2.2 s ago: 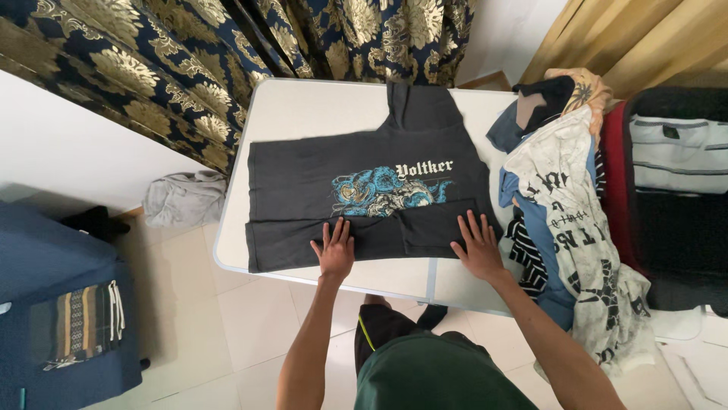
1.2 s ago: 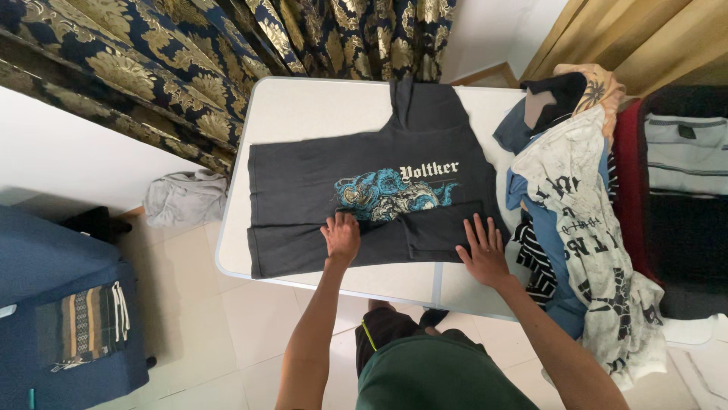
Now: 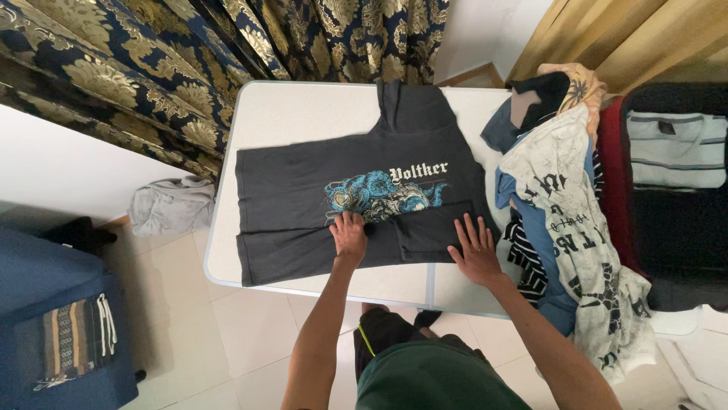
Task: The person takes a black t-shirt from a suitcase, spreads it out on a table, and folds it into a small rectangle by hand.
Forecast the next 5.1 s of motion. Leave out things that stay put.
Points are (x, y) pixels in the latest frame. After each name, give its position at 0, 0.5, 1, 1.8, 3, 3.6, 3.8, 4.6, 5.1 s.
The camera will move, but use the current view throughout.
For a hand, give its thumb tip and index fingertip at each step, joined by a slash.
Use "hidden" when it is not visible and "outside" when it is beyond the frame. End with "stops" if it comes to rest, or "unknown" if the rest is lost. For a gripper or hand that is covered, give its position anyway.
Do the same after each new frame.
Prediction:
black t-shirt with blue graphic print: (366, 203) (367, 201) (368, 204) (368, 204) (368, 204) (365, 200) (363, 198) (376, 192) (382, 190)
left hand: (357, 231)/(359, 220) (355, 227)/(344, 217) (310, 266)/(275, 258) (283, 238)/(255, 234) (271, 199)/(255, 190) (247, 212)/(226, 197) (234, 214)/(223, 199) (258, 166)/(241, 166) (263, 159)/(246, 163)
right hand: (450, 248)/(457, 221) (450, 249)/(458, 222) (451, 251)/(461, 222) (439, 190)/(442, 175) (493, 127)/(490, 120) (465, 168)/(471, 155) (472, 153)/(468, 145) (453, 115)/(463, 110) (453, 100)/(457, 104)

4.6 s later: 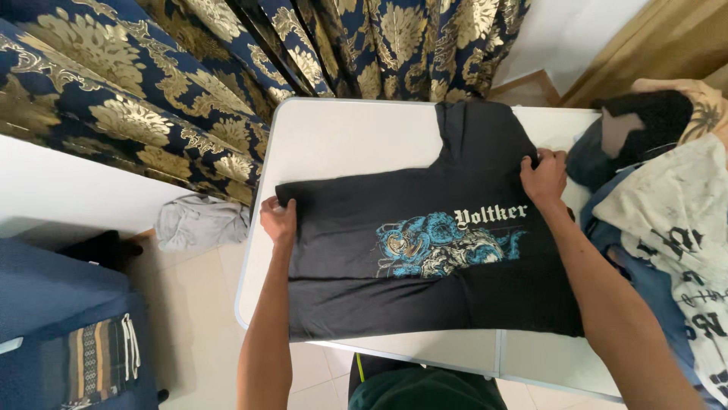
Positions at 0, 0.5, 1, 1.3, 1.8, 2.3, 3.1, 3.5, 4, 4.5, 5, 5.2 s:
black t-shirt with blue graphic print: (427, 241) (432, 237) (431, 239) (417, 260) (414, 282) (419, 287) (425, 276) (420, 274) (421, 277) (422, 291) (421, 281) (415, 282)
left hand: (293, 200)/(273, 198) (298, 191)/(279, 194) (277, 204)/(275, 197) (264, 230)/(264, 225) (268, 287)/(266, 277) (280, 304)/(276, 295) (322, 309)/(311, 289) (373, 317)/(355, 288) (377, 312)/(359, 286) (461, 312)/(457, 298) (517, 317)/(494, 295) (500, 308)/(485, 297)
right hand: (526, 158)/(538, 152) (524, 138)/(527, 142) (544, 141)/(543, 141) (541, 171)/(542, 171) (537, 255)/(545, 253) (532, 263)/(547, 250) (540, 229)/(541, 231) (529, 229)/(532, 223) (527, 244)/(524, 237) (529, 349)/(519, 346) (544, 329)/(541, 321) (531, 324)/(534, 315)

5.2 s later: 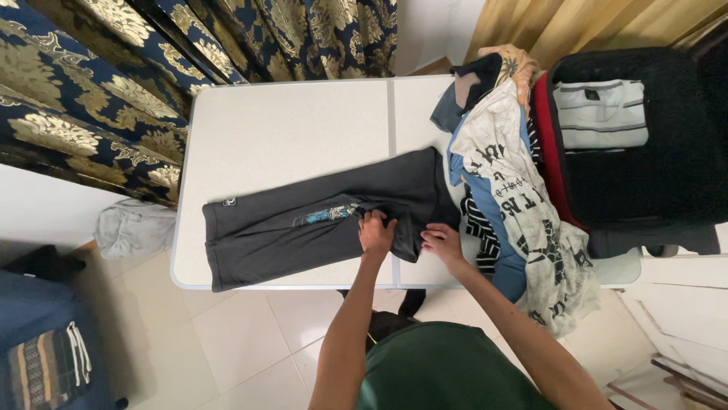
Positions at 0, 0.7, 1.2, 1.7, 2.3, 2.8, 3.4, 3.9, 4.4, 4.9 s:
left hand: (395, 222)/(384, 217) (358, 238)/(347, 238) (373, 247)/(371, 251) (387, 250)/(377, 243) (316, 244)/(312, 234) (360, 262)/(356, 234) (365, 243)/(360, 224) (332, 240)/(327, 226) (340, 246)/(325, 221) (331, 247)/(322, 223)
right hand: (424, 233)/(427, 228) (422, 227)/(420, 221) (440, 228)/(437, 212) (432, 231)/(435, 208) (401, 223)/(400, 214) (380, 230)/(376, 223) (383, 235)/(381, 230) (390, 233)/(386, 221) (418, 200)/(418, 188) (428, 162)/(442, 148)

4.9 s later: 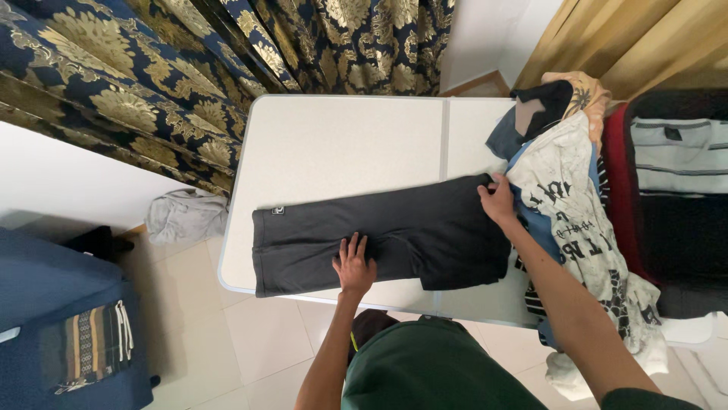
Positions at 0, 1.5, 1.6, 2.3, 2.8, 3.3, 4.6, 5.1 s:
black t-shirt with blue graphic print: (382, 236) (377, 238) (377, 238) (377, 233) (361, 202) (367, 185) stops
left hand: (371, 262)/(364, 237) (348, 255)/(331, 232) (348, 255)/(331, 233) (355, 237)/(337, 217) (342, 212)/(320, 195) (349, 196)/(336, 177) (293, 208)/(269, 203) (351, 186)/(334, 169)
right hand: (479, 184)/(495, 170) (437, 221)/(441, 193) (455, 206)/(470, 179) (422, 210)/(430, 181) (403, 176)/(407, 147) (409, 168)/(409, 143) (412, 144)/(410, 119) (437, 153)/(439, 128)

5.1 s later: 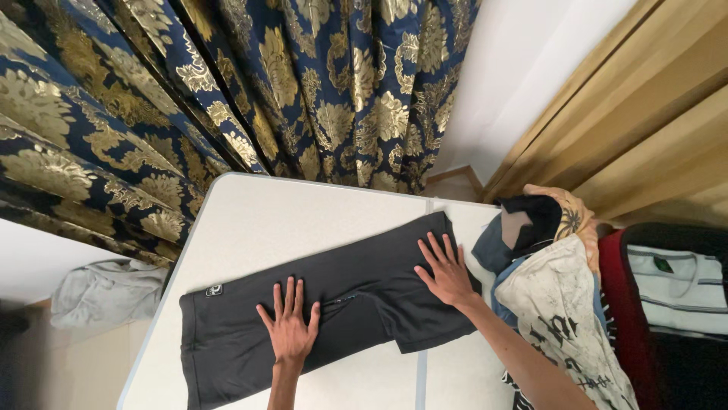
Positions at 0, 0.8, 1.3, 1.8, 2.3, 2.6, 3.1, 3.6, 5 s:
black t-shirt with blue graphic print: (333, 301) (333, 301) (333, 301) (334, 322) (334, 317) (337, 319) (341, 324) (338, 319) (342, 315)
left hand: (316, 303)/(297, 279) (362, 339)/(346, 316) (403, 357)/(385, 347) (378, 351)/(370, 349) (385, 357)/(377, 354) (381, 362)/(365, 352) (385, 388)/(386, 366) (380, 355)/(376, 348) (378, 297)/(374, 276)
right hand: (417, 271)/(421, 242) (447, 282)/(451, 258) (438, 352)/(436, 338) (448, 338)/(460, 327) (456, 329)/(461, 326) (458, 339)/(460, 332) (448, 364)/(451, 353) (452, 334)/(447, 322) (439, 286)/(439, 282)

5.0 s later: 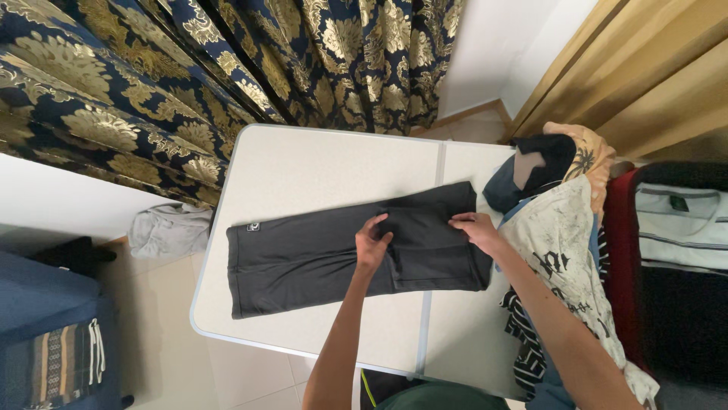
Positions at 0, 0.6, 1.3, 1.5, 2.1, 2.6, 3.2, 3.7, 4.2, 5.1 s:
black t-shirt with blue graphic print: (361, 251) (362, 249) (363, 249) (365, 248) (360, 246) (363, 246) (363, 246) (363, 246) (372, 249) (376, 251)
left hand: (391, 234)/(387, 215) (389, 241)/(392, 215) (393, 243)/(392, 206) (394, 243)/(394, 208) (390, 236)/(384, 211) (407, 271)/(404, 242) (355, 311)/(342, 289) (260, 309)/(243, 298) (254, 298)/(240, 301) (253, 294)/(233, 285)
right hand: (452, 222)/(453, 219) (456, 225)/(455, 219) (456, 222)/(451, 188) (461, 219)/(451, 188) (451, 228)/(453, 202) (423, 267)/(423, 241) (447, 272)/(452, 242) (448, 272)/(454, 241) (450, 276)/(462, 245) (444, 264)/(446, 251)

